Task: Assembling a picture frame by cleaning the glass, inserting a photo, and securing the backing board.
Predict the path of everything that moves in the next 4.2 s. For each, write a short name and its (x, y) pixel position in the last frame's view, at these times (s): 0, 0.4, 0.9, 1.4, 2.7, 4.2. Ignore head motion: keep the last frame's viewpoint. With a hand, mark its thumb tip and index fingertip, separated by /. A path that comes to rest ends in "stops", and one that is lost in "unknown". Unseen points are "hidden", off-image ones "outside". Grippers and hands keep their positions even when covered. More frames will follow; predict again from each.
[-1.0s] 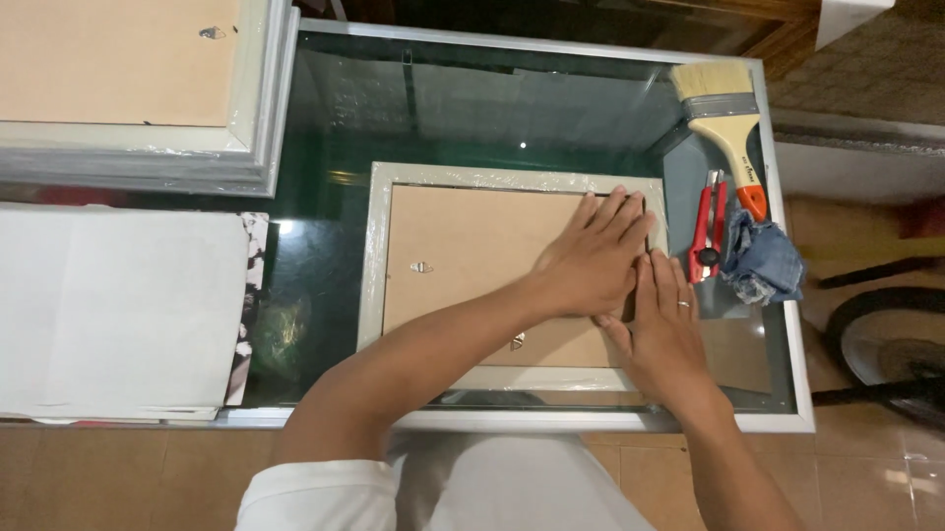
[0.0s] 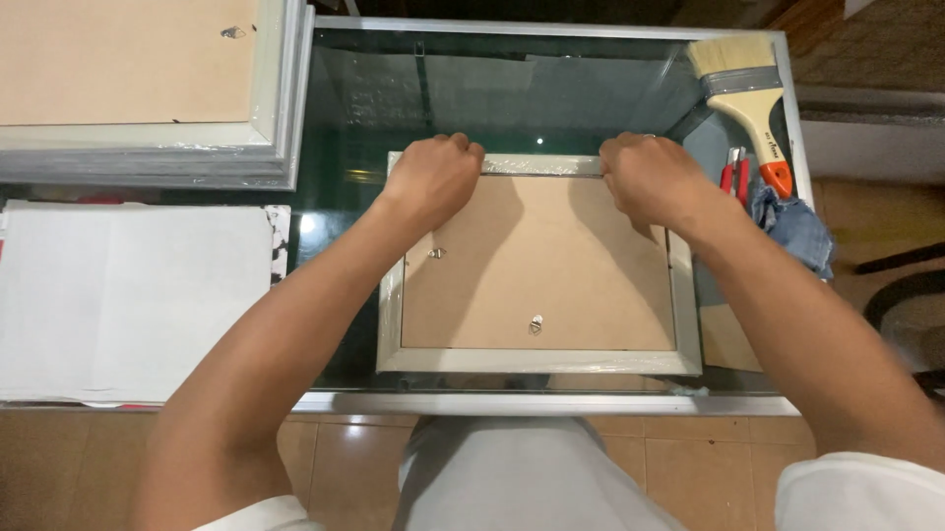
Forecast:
left hand: (462, 161)/(464, 160) (468, 163)/(466, 178) (481, 178)/(481, 190) (391, 251)/(383, 256) (434, 339)/(440, 341) (470, 172)/(467, 178)
right hand: (612, 174)/(621, 178) (616, 181)/(621, 177) (602, 179)/(605, 176) (672, 252)/(684, 259) (634, 339)/(630, 342) (594, 184)/(596, 184)

